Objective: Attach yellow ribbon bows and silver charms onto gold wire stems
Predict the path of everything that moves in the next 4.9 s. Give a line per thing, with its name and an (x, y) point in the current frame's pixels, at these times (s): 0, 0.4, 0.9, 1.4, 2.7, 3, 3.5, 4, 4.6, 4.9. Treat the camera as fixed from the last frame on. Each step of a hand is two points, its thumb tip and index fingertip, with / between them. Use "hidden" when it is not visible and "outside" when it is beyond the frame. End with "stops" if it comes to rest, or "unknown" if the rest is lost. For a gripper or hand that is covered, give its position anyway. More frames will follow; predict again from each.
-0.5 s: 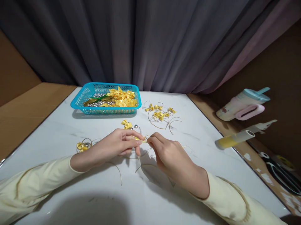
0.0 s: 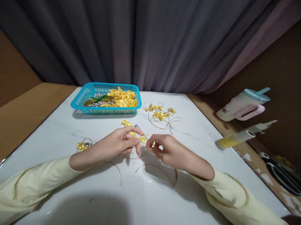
thin gold wire: hidden hidden (142, 154) (142, 156) (142, 156) (144, 159) hidden hidden (179, 130) (174, 135)
left hand: (144, 139)/(145, 137) (144, 140)/(142, 134) (146, 144)/(139, 134) (143, 145)/(138, 135) (139, 140)/(136, 132) (134, 138)/(131, 129) (133, 156)/(141, 158) (132, 190)/(140, 191) (138, 183)/(146, 179) (142, 137)/(138, 139)
right hand: (157, 150)/(148, 150) (139, 153)/(136, 147) (141, 158)/(145, 163) (142, 162)/(151, 167) (141, 162)/(145, 170) (143, 168)/(157, 173) (154, 132)/(146, 139) (128, 180)/(127, 179) (182, 128)/(178, 131) (177, 142)/(174, 135)

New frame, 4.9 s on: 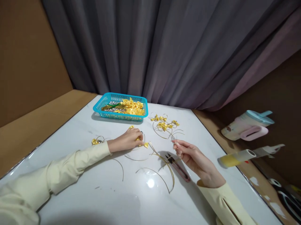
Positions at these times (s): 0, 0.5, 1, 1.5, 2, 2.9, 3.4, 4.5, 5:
yellow ribbon bow: (144, 144) (140, 130) (154, 152) (152, 151) (148, 153) (150, 155) stops
thin gold wire: (173, 141) (172, 146) (159, 152) (154, 146) (155, 148) (157, 155) (154, 159) (153, 160) (152, 161)
left hand: (145, 141)/(141, 142) (141, 128)/(139, 129) (155, 149)/(153, 150) (154, 146)/(154, 159) (152, 152)/(150, 153) (152, 154)/(149, 163) (152, 153)/(148, 163) (151, 155)/(149, 162) (153, 155)/(147, 162)
right hand: (175, 146)/(173, 141) (173, 144)/(172, 146) (162, 157)/(162, 159) (162, 164)/(152, 156) (158, 156)/(154, 160) (158, 153)/(157, 158) (156, 160)/(152, 166) (157, 160)/(154, 168) (160, 166)/(155, 171)

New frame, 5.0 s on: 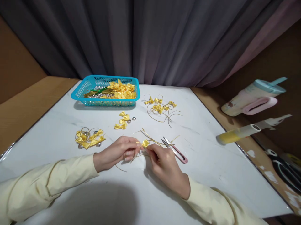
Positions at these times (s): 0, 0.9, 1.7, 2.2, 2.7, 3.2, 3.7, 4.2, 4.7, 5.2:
yellow ribbon bow: (144, 144) (143, 146) (148, 160) (142, 152) (145, 151) (144, 153) (144, 153) (141, 151) (139, 143) (137, 138)
thin gold wire: (145, 149) (142, 151) (146, 164) hidden hidden hidden hidden (143, 140) (141, 137) hidden
left hand: (145, 144)/(139, 152) (144, 149)/(139, 159) (149, 159)/(146, 157) (147, 158)/(147, 156) (147, 156)/(146, 159) (146, 152)/(145, 157) (147, 151)/(143, 148) (145, 150)/(141, 153) (140, 140)/(140, 144) (138, 136)/(138, 141)
right hand: (154, 153)/(149, 159) (149, 151)/(146, 153) (146, 154)/(147, 144) (146, 146)/(150, 141) (152, 143)/(158, 138) (150, 143)/(154, 140) (141, 147)/(144, 152) (162, 114)/(165, 117) (136, 119)/(136, 121) (140, 120)/(133, 123)

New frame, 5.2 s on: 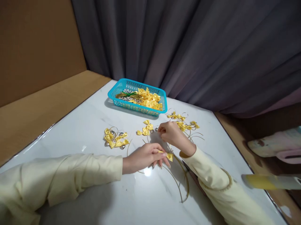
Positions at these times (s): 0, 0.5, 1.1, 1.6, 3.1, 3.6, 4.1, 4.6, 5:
yellow ribbon bow: (166, 155) (167, 157) (166, 160) (166, 160) (180, 147) (185, 144) (186, 149) stops
silver bell charm: (151, 131) (151, 131) hidden hidden (190, 158) (176, 154) (174, 159) stops
thin gold wire: hidden hidden hidden (168, 151) (205, 175) (193, 163) (191, 164) stops
left hand: (168, 154)/(166, 158) (169, 156)/(166, 159) (171, 157)/(171, 168) (171, 158)/(164, 161) (173, 146)/(178, 148) (188, 142)/(180, 146) (189, 147)/(180, 151) (190, 148)/(180, 151) (189, 151)/(180, 151)
right hand: (167, 135)/(159, 136) (161, 136)/(152, 134) (149, 139)/(143, 142) (166, 127)/(168, 131) (259, 209)/(237, 217) (208, 175)/(200, 183) (202, 168)/(194, 180) (203, 166)/(193, 178) (198, 165)/(191, 178)

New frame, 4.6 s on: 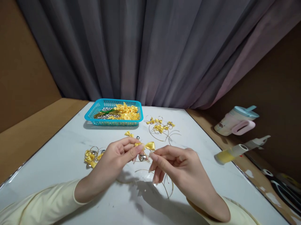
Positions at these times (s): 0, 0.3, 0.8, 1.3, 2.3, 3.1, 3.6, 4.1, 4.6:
yellow ribbon bow: (145, 146) (146, 146) (144, 145) (142, 143) (145, 144) (147, 151) (152, 162) (153, 166) (159, 178)
silver bell charm: (142, 157) (143, 158) (147, 163) (147, 165) (141, 167) (143, 169) (147, 183) (148, 184) (158, 171)
thin gold wire: (148, 156) (148, 155) (151, 159) (146, 154) (144, 157) (147, 161) (150, 173) (151, 175) (155, 159)
right hand: (150, 154)/(149, 165) (151, 155)/(150, 167) (153, 158)/(154, 167) (151, 157)/(147, 157) (149, 152)/(155, 146) (152, 141)/(148, 140) (146, 153)/(144, 141) (148, 158)/(147, 144) (152, 141)/(156, 135)

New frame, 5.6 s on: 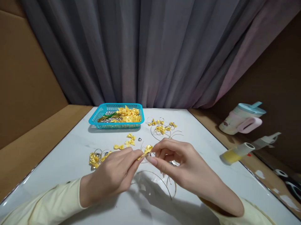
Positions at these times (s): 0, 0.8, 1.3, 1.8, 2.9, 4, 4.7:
silver bell charm: (148, 156) (145, 155) (146, 157) hidden (144, 165) (147, 157) (147, 157)
left hand: (138, 159)/(146, 157) (137, 155)/(142, 156) (137, 157)/(144, 159) (138, 159)/(144, 160) (138, 155)/(143, 163) (141, 154)/(143, 161) (138, 154)/(142, 159)
right hand: (150, 160)/(152, 159) (152, 163)/(150, 155) (144, 163)/(146, 160) (149, 157)/(147, 163) (158, 144)/(161, 154) (144, 163)/(151, 167) (145, 162)/(150, 162)

